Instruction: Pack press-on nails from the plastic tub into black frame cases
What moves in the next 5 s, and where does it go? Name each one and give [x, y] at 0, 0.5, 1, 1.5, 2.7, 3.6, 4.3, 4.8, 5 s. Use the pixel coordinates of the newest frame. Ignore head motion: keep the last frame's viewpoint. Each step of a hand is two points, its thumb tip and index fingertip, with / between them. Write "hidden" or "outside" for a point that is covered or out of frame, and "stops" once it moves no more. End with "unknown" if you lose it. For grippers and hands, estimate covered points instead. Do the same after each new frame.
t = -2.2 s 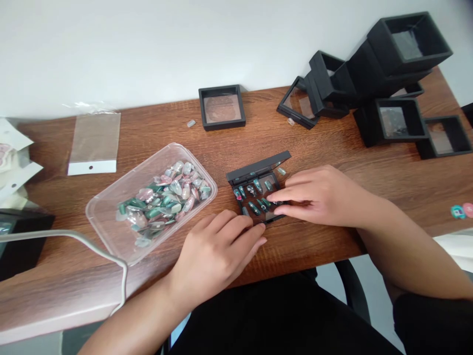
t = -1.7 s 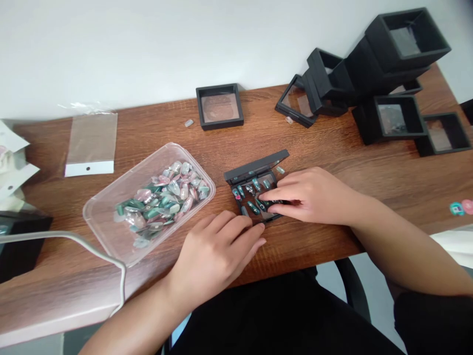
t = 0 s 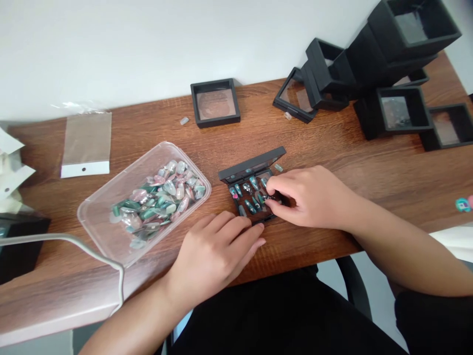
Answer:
left hand: [259, 242]/[262, 229] [260, 242]/[263, 229] [259, 240]/[262, 227] [254, 234]/[258, 219] [250, 230]/[258, 215] [253, 232]/[259, 217] [251, 231]/[255, 220] [247, 232]/[243, 233] [245, 232]/[246, 221]
right hand: [272, 200]/[281, 200] [275, 196]/[282, 198] [275, 193]/[284, 200] [274, 193]/[279, 197] [265, 205]/[263, 202] [267, 203]/[265, 201] [265, 208]/[260, 203] [281, 188]/[281, 193] [285, 183]/[288, 191]

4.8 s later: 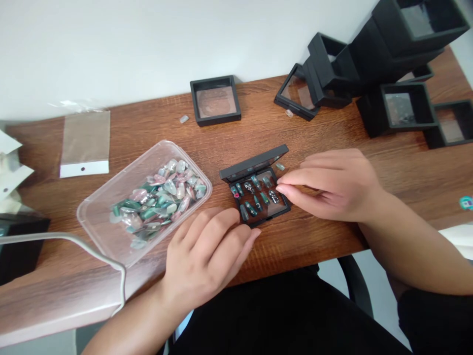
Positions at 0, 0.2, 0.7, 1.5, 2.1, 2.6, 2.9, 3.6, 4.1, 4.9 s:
black frame case with teal and pink nails: [257, 191] [257, 191] [257, 191] [260, 194] [261, 195] [262, 196] [262, 196] [263, 198] [269, 214] [269, 215]
left hand: [248, 232]/[244, 233] [246, 232]/[247, 221] [252, 228]/[240, 199] [247, 226]/[248, 203] [239, 226]/[250, 198] [242, 220]/[255, 194] [234, 217]/[255, 195] [246, 223]/[253, 190] [235, 226]/[255, 211] [232, 222]/[252, 201]
right hand: [283, 187]/[283, 192] [288, 182]/[290, 190] [289, 177]/[300, 140] [289, 175]/[271, 170] [286, 182]/[272, 178] [285, 185]/[274, 180] [285, 184]/[272, 180] [285, 189]/[271, 182] [292, 210]/[276, 208] [293, 211]/[275, 208]

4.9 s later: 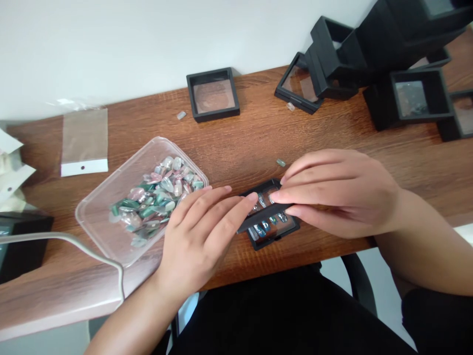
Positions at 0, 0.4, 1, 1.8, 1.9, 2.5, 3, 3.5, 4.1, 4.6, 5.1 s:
black frame case with teal and pink nails: [268, 213] [268, 214] [268, 215] [257, 203] [256, 203] [256, 203] [256, 204] [256, 200] [261, 203] [273, 204] [266, 231]
left hand: [231, 220]/[250, 199] [230, 219]/[251, 198] [233, 223]/[252, 207] [260, 242]/[264, 223] [259, 239]/[264, 224] [259, 238]/[265, 225] [260, 237]/[265, 222] [262, 235]/[259, 199] [253, 232]/[273, 213] [255, 247]/[276, 225] [271, 253]/[249, 190]
right hand: [293, 210]/[273, 207] [292, 210]/[274, 206] [290, 212]/[274, 203] [280, 223]/[283, 230] [278, 223]/[281, 229] [272, 228]/[281, 227] [271, 229]/[278, 228] [271, 202]/[271, 200] [272, 186]/[264, 179] [290, 180]/[272, 162] [285, 210]/[263, 187]

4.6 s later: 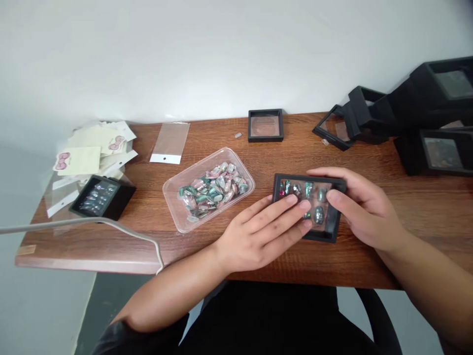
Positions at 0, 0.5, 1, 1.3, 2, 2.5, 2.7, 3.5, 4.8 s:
black frame case with teal and pink nails: [307, 206] [301, 224] [287, 211] [261, 205] [11, 202] [80, 197] [91, 198] [91, 198] hidden
left hand: [287, 237]/[309, 222] [304, 240]/[291, 192] [296, 227]/[279, 215] [262, 219]/[249, 203] [35, 209]/outside [79, 205]/[46, 203] [79, 203]/[62, 209] [70, 206]/[75, 194] unknown
right hand: [324, 192]/[310, 176] [318, 211]/[303, 191] [324, 213]/[306, 199] [326, 213]/[306, 200] [309, 217]/[294, 205] [304, 209]/[294, 200] stops

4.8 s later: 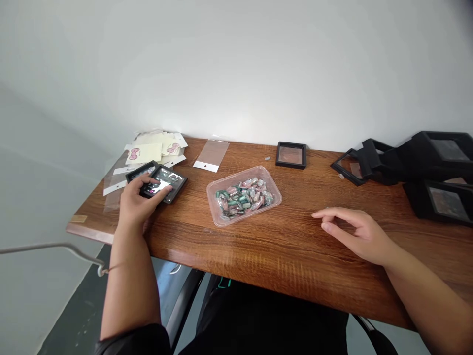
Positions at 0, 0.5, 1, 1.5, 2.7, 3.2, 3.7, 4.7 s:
black frame case with teal and pink nails: hidden [120, 175] [144, 183] [150, 185] hidden [151, 183] [160, 185] [117, 177]
black frame case with bluish nails: [156, 185] [156, 185] [156, 185] [159, 181] hidden [160, 180] [168, 180] [132, 170]

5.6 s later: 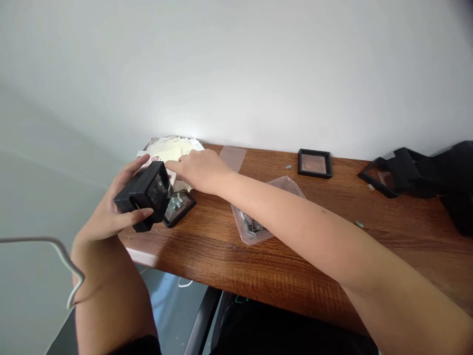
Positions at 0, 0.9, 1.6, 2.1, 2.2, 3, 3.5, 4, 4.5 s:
black frame case with teal and pink nails: [137, 198] [164, 216] [199, 203] [190, 202] stops
black frame case with bluish nails: [154, 190] [179, 210] [211, 201] [218, 200] [219, 200] [233, 198] stops
clear plastic tub of press-on nails: [266, 212] [266, 212] [266, 212] [263, 207] [267, 206] [300, 205] stops
empty black frame case: [412, 166] [412, 166] [412, 166] [412, 166] [412, 166] [416, 163] [432, 161] [372, 213] [370, 240]
left hand: [156, 209]/[146, 157] [181, 236]/[172, 177] [212, 214]/[206, 176] [235, 218]/[234, 186] [250, 229]/[251, 198] [354, 298]/[375, 290] [374, 265]/[403, 269] [372, 260]/[374, 242] [396, 281]/[383, 275]
right hand: [181, 173]/[170, 167] [189, 158]/[193, 163] [236, 162]/[225, 149] [294, 232]/[287, 218] [297, 231]/[290, 224] [411, 179]/[413, 165] [428, 176]/[424, 178] [430, 213]/[407, 220] [400, 239]/[408, 255]

